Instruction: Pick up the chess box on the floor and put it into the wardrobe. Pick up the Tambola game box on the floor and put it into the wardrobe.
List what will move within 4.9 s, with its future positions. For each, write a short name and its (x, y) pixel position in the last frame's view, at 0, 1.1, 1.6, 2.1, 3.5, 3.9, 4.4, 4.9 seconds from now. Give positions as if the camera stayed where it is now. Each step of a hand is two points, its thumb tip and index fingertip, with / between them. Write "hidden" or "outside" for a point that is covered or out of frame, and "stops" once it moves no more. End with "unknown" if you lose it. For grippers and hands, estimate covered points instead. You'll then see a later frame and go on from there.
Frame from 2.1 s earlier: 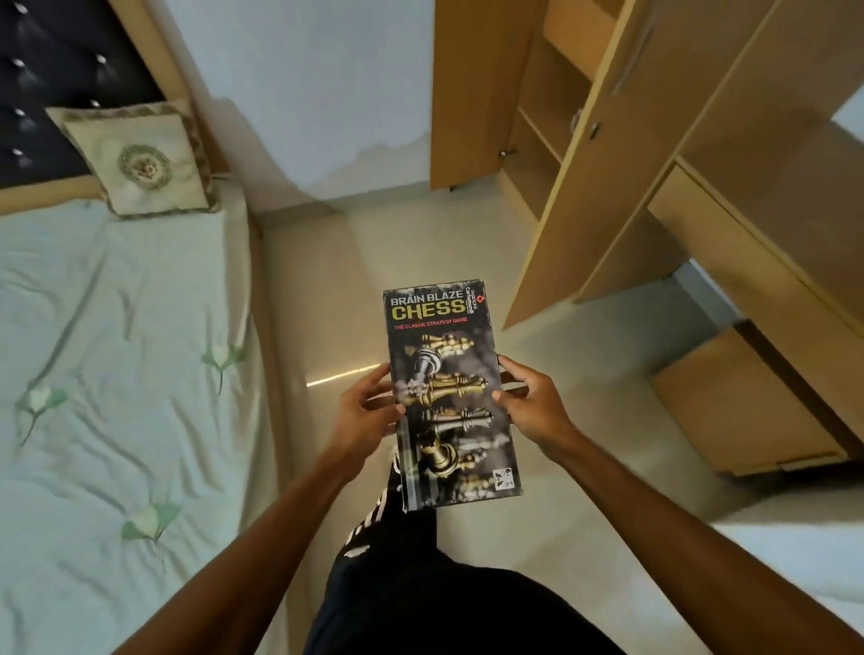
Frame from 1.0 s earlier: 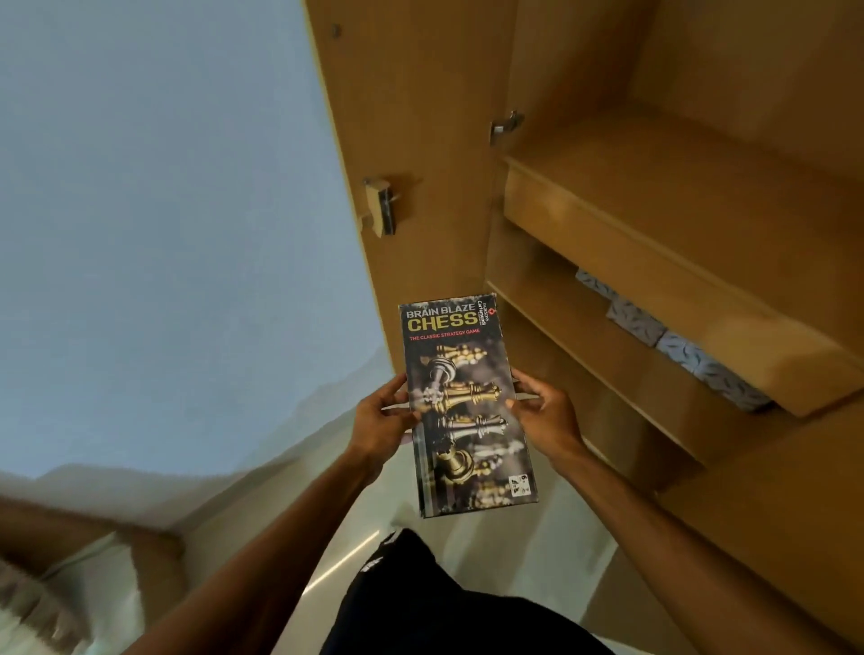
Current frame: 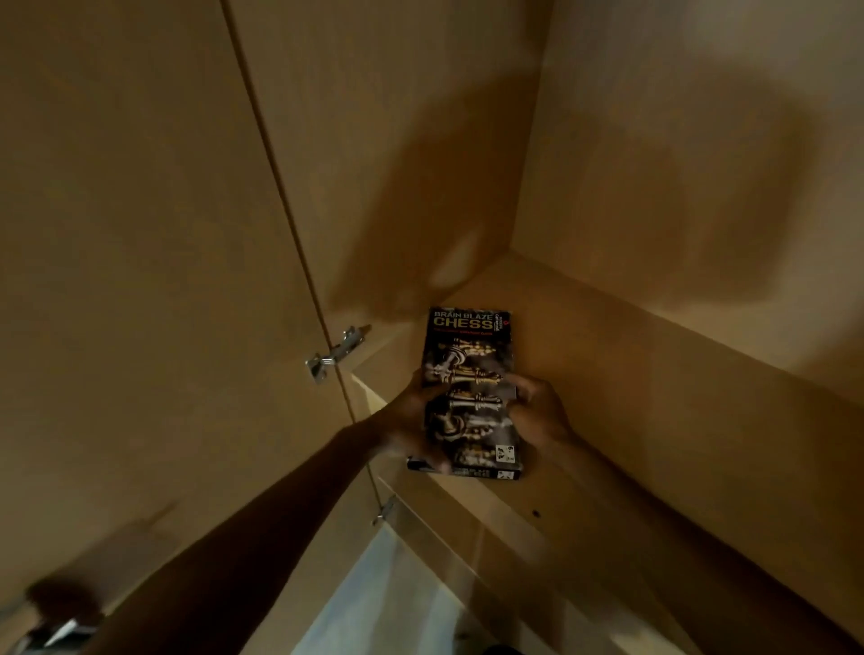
black chess box: (467, 386) (455, 325) (455, 325) hidden hidden hidden hidden hidden
left hand: (451, 471)/(460, 388) (379, 423)/(385, 404) outside unknown
right hand: (508, 407)/(497, 374) (448, 404)/(435, 388) outside unknown

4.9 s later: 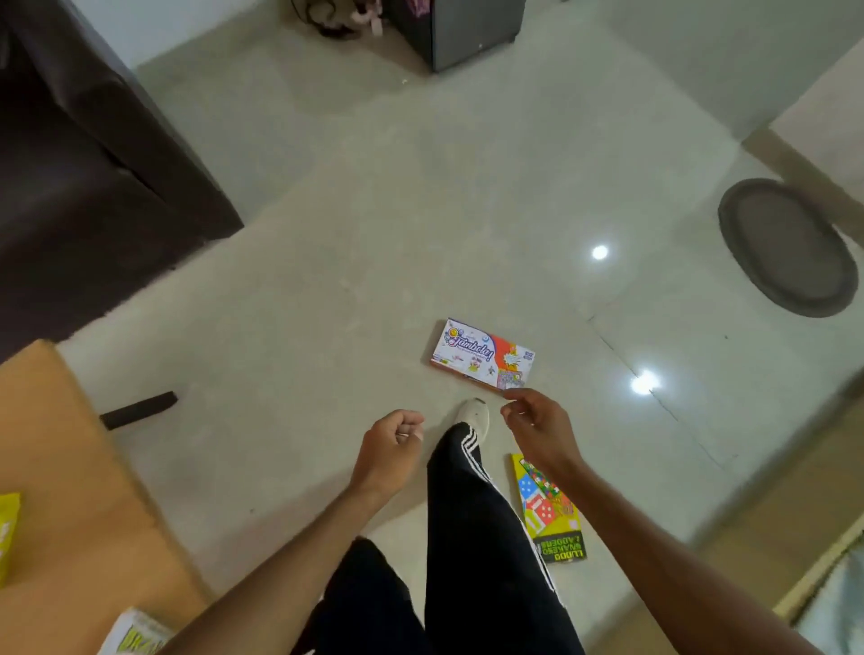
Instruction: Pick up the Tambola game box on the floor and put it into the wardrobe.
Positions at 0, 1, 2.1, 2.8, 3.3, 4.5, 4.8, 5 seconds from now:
white Tambola game box: (482, 355) (481, 330) outside outside hidden hidden hidden hidden
left hand: (418, 435)/(426, 423) (478, 352)/(470, 341) (573, 652)/(662, 641) outside unknown
right hand: (509, 413)/(501, 400) (500, 339)/(499, 330) outside outside unknown

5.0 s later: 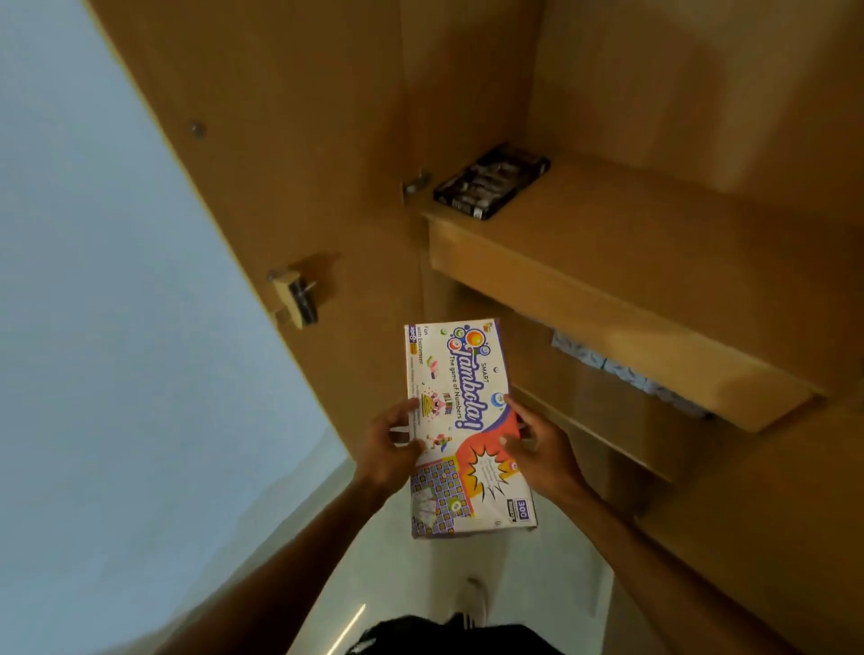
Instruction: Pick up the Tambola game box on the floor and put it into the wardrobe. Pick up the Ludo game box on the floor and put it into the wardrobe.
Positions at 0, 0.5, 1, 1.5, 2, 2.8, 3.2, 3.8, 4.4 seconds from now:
white Tambola game box: (466, 425) (498, 187) (509, 130) (512, 112) (509, 114) (473, 170) hidden hidden hidden
left hand: (418, 441)/(417, 406) (471, 223)/(467, 204) (484, 196)/(490, 169) (451, 184)/(467, 174) (454, 197)/(460, 178) (375, 457)/(359, 446) outside unknown
right hand: (499, 436)/(503, 398) (525, 227)/(528, 205) (525, 182)/(528, 173) (504, 188)/(495, 181) (496, 198)/(487, 187) (405, 386)/(388, 381) outside unknown

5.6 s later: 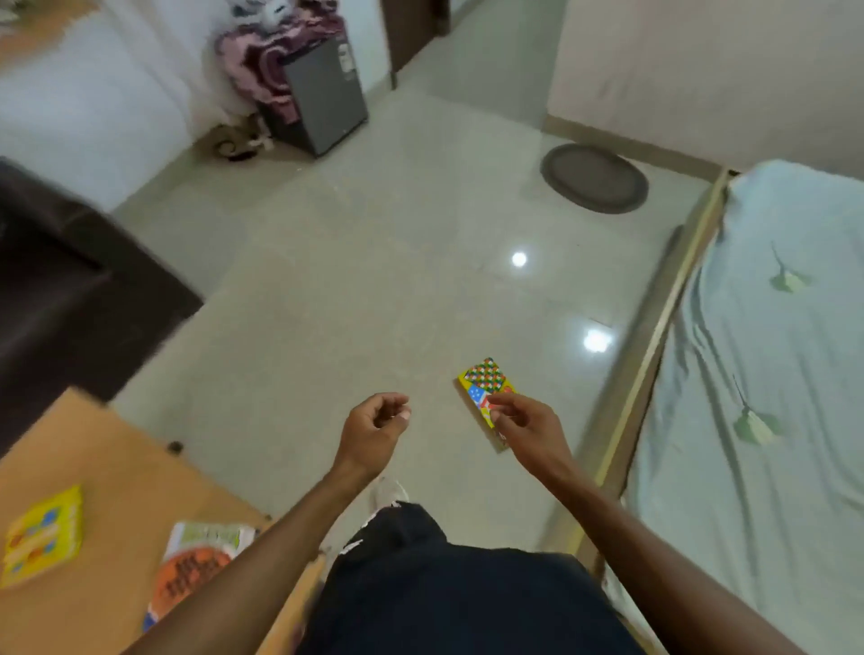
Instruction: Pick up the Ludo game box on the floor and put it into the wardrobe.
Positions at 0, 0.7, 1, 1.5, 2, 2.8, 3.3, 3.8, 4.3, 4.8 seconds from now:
yellow Ludo game box: (489, 396) (489, 396) (489, 396) (499, 402) (494, 389) (495, 555) outside hidden hidden hidden
left hand: (406, 419)/(408, 407) (533, 301)/(540, 304) (516, 342)/(519, 350) (501, 384)/(507, 392) (494, 361)/(507, 376) (507, 508)/(554, 553) outside unknown
right hand: (496, 415)/(488, 403) (544, 357)/(552, 350) (505, 376)/(511, 375) (485, 398)/(495, 413) (474, 393)/(491, 408) (450, 573)/(480, 610) outside unknown

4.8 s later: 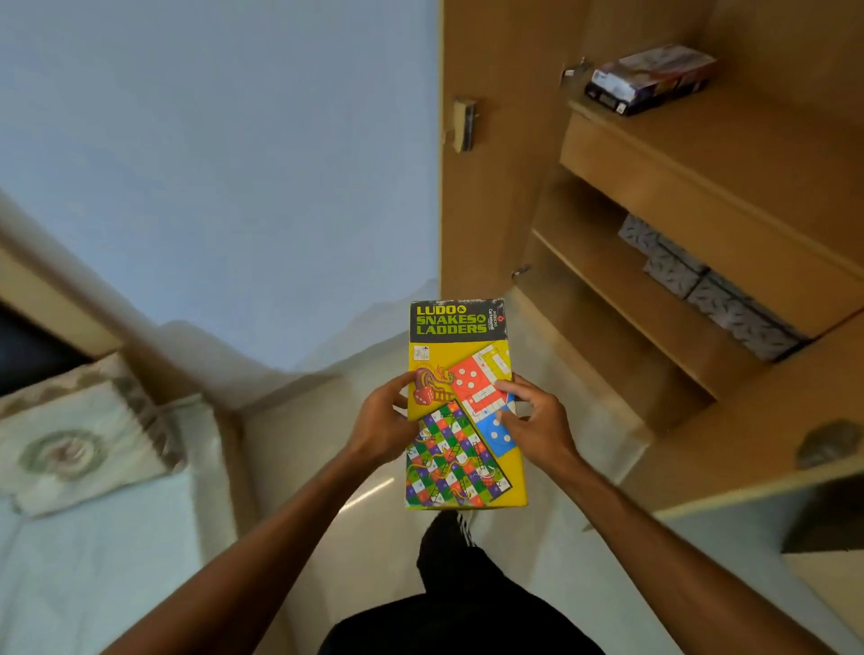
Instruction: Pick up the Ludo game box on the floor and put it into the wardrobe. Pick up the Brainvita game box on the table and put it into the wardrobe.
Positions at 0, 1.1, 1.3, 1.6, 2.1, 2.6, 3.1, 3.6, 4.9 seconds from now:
yellow Ludo game box: (463, 402) (656, 76) (671, 52) (678, 46) (682, 28) (681, 26) (683, 26) hidden hidden
left hand: (433, 417)/(417, 373) (629, 78)/(641, 60) (651, 57)/(653, 38) (647, 81)/(660, 56) (632, 64)/(630, 50) (618, 69)/(626, 46) (582, 129)/(579, 126) (497, 226)/(490, 221) outside
right hand: (500, 413)/(499, 386) (678, 94)/(681, 79) (688, 76)/(692, 62) (685, 73)/(688, 59) (659, 76)/(662, 65) (653, 74)/(656, 64) (626, 112)/(622, 110) (523, 197)/(515, 196) outside

